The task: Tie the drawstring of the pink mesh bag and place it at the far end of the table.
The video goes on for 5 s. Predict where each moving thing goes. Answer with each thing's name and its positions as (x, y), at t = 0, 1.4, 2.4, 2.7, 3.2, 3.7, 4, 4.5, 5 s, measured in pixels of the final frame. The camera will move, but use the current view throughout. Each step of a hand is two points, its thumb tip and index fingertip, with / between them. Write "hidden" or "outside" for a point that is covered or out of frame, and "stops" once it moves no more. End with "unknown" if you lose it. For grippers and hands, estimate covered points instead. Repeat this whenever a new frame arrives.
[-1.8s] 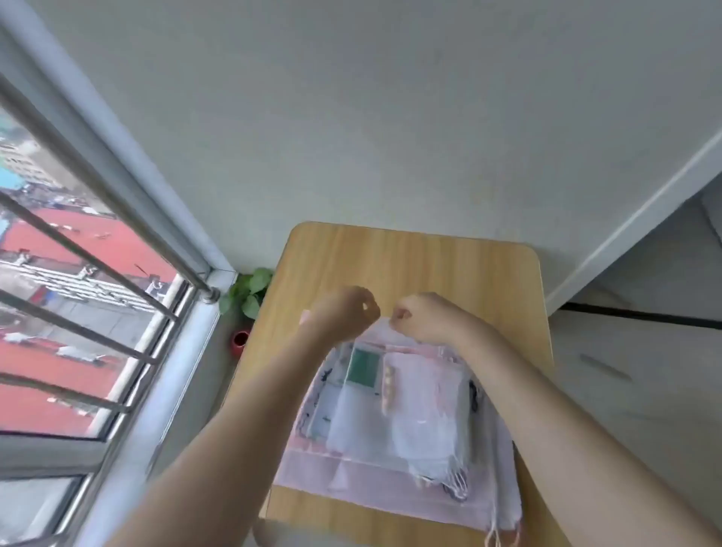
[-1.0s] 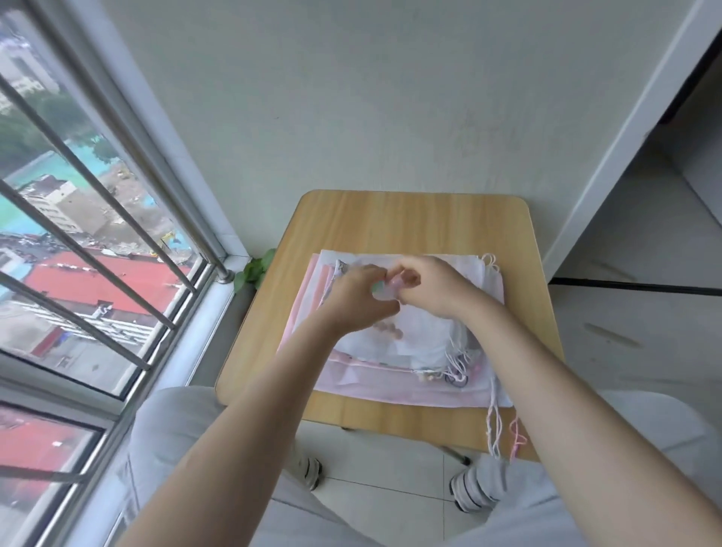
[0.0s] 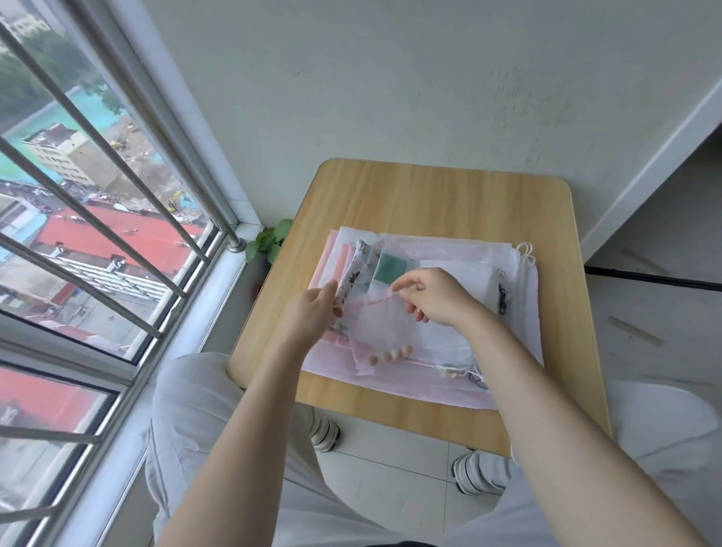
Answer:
small pink mesh bag with beads: (379, 332) (375, 341) (391, 290) (387, 297) (392, 298) stops
left hand: (332, 281)/(341, 314) (341, 280)/(350, 285) (377, 279)/(381, 284) (373, 295)/(376, 302) (387, 280)/(390, 299) (393, 279)/(396, 294) (393, 284)/(396, 294) (393, 288)/(396, 289) (396, 300)/(397, 288)
right hand: (403, 289)/(394, 292) (370, 294)/(370, 300) (388, 287)/(386, 288) (394, 279)/(387, 293) (368, 244)/(366, 265) (397, 280)/(392, 281) (396, 294)/(403, 297) (399, 292)/(400, 293) (400, 281)/(396, 277)

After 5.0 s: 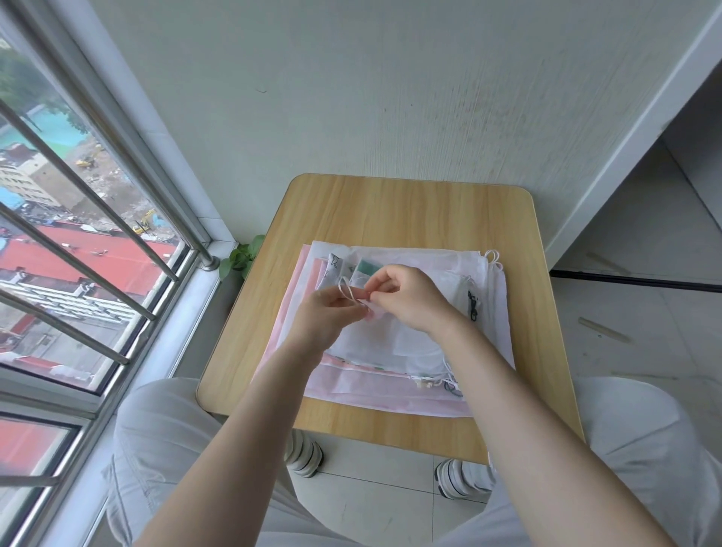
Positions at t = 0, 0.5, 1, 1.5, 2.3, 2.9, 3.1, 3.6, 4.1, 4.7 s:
small pink mesh bag with beads: (371, 310) (372, 312) (370, 317) (372, 304) (374, 302) (369, 299) (367, 296) (373, 298) (375, 315) (377, 332)
left hand: (369, 313)/(369, 301) (357, 305)/(362, 301) (360, 302)/(359, 296) (354, 308)/(359, 302) (325, 323)/(330, 326) (291, 306)/(309, 294) (288, 306)/(306, 294) (354, 306)/(364, 302) (364, 289)/(378, 292) (351, 289)/(366, 293)
right hand: (371, 294)/(368, 290) (364, 304)/(363, 304) (365, 311)/(369, 307) (390, 288)/(385, 301) (389, 292)/(395, 288) (361, 316)/(372, 311) (356, 318)/(370, 301) (370, 303)/(370, 303) (372, 321)/(375, 326) (352, 315)/(369, 306)

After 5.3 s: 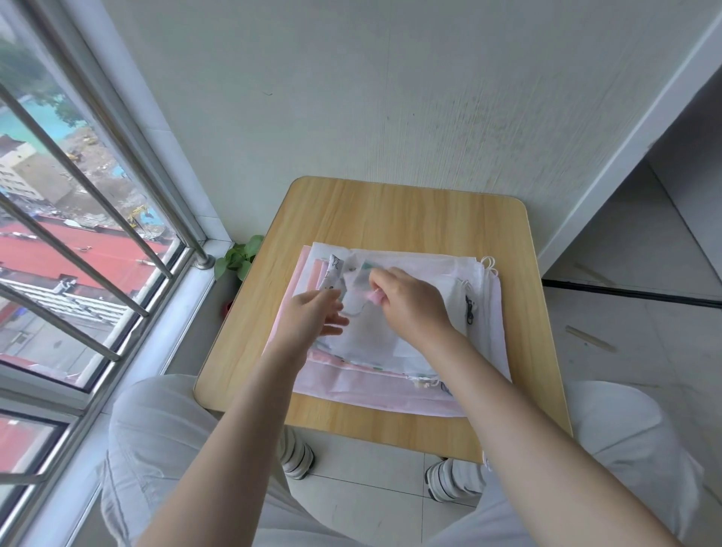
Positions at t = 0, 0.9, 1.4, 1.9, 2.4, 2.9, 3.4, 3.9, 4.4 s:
small pink mesh bag with beads: (371, 291) (376, 308) (377, 304) (373, 305) (370, 307) (370, 311) (362, 315) (367, 310) (369, 302)
left hand: (336, 295)/(341, 306) (366, 288)/(376, 295) (367, 307)/(372, 323) (363, 299)/(371, 314) (361, 318)/(365, 334) (364, 312)/(365, 329) (359, 317)/(361, 325) (356, 324)/(364, 329) (361, 318)/(357, 317)
right hand: (386, 291)/(381, 292) (375, 306)/(373, 309) (376, 308)/(381, 316) (374, 295)/(366, 279) (372, 318)/(370, 320) (377, 316)/(374, 322) (364, 322)/(370, 317) (366, 329)/(374, 320) (370, 314)/(372, 313)

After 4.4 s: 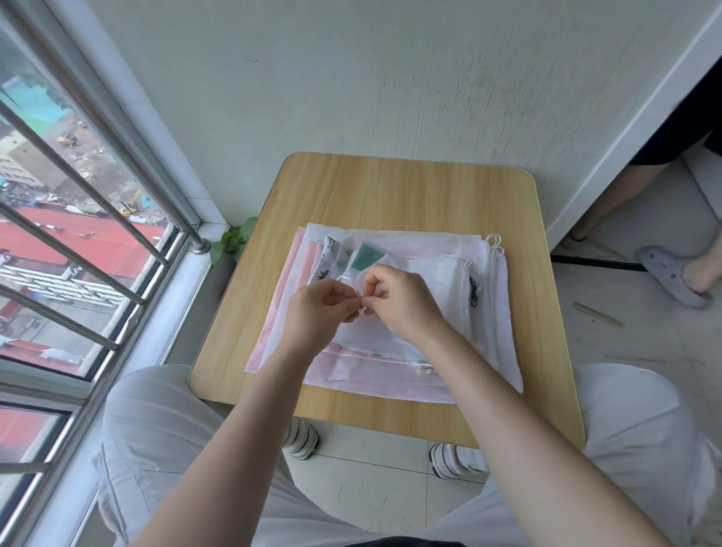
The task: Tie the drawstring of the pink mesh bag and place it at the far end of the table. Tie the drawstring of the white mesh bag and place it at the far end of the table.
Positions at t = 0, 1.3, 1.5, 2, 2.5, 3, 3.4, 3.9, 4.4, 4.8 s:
small pink mesh bag with beads: (367, 286) (365, 297) (365, 293) (371, 280) (375, 279) (377, 275) (374, 280) (364, 287) (370, 274) (379, 194)
left hand: (358, 304)/(354, 303) (355, 296)/(360, 305) (357, 296)/(359, 305) (352, 306)/(351, 311) (351, 305)/(352, 303) (357, 300)/(355, 294) (341, 301)/(341, 307) (329, 308)/(328, 303) (347, 257)/(347, 264) (353, 184)/(355, 184)
right hand: (367, 298)/(370, 298) (368, 291)/(359, 302) (368, 294)/(366, 303) (367, 300)/(360, 309) (363, 301)/(360, 306) (361, 299)/(361, 303) (369, 299)/(363, 296) (378, 286)/(375, 278) (357, 297)/(367, 258) (391, 191)/(398, 187)

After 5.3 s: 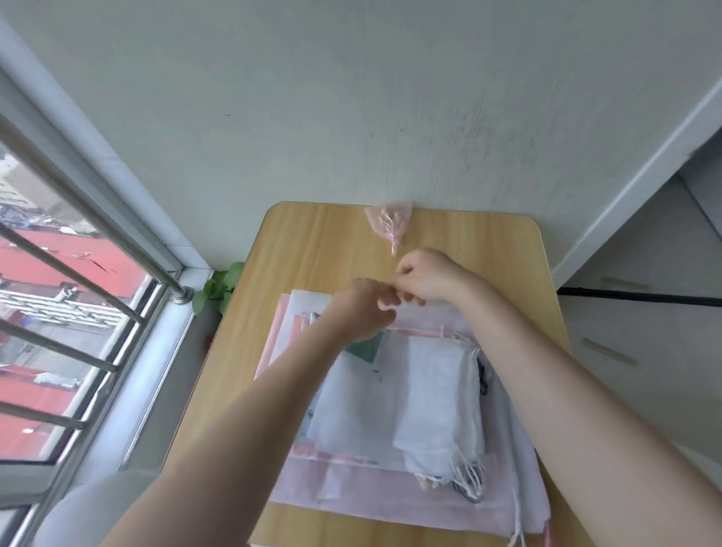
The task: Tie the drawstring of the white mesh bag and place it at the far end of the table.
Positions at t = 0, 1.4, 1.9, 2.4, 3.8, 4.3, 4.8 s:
white mesh bag with green packet: (367, 400) (349, 425) (356, 432) (341, 464) (329, 467) (333, 483) (362, 455)
left hand: (389, 308)/(400, 302) (298, 343)/(305, 352) (244, 364)/(242, 375) (248, 356)/(252, 365) (319, 384)/(333, 397) (343, 393)/(356, 416) (339, 381)/(342, 394)
right hand: (395, 284)/(399, 296) (353, 368)/(354, 361) (383, 339)/(383, 360) (359, 362)/(385, 367) (345, 415)/(347, 413) (306, 344)/(314, 363) (346, 377)/(358, 384)

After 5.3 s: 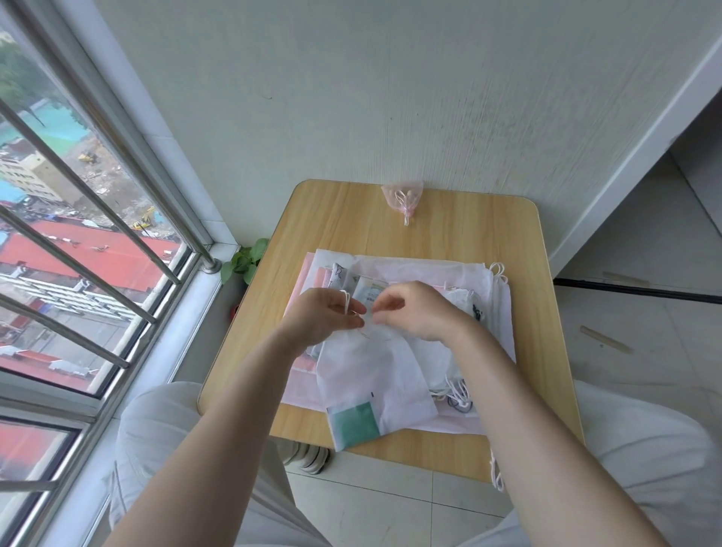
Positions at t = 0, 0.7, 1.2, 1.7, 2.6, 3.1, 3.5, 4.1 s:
left hand: (362, 324)/(361, 313) (358, 312)/(353, 310) (361, 305)/(361, 303) (356, 306)/(353, 312) (362, 308)/(361, 324) (357, 311)/(334, 326) (347, 322)/(325, 331) (366, 307)/(370, 318)
right hand: (371, 317)/(373, 314) (373, 309)/(367, 305) (364, 322)/(364, 315) (396, 261)/(408, 281) (362, 327)/(369, 323) (361, 320)/(381, 324) (365, 314)/(382, 317) (367, 321)/(381, 330)

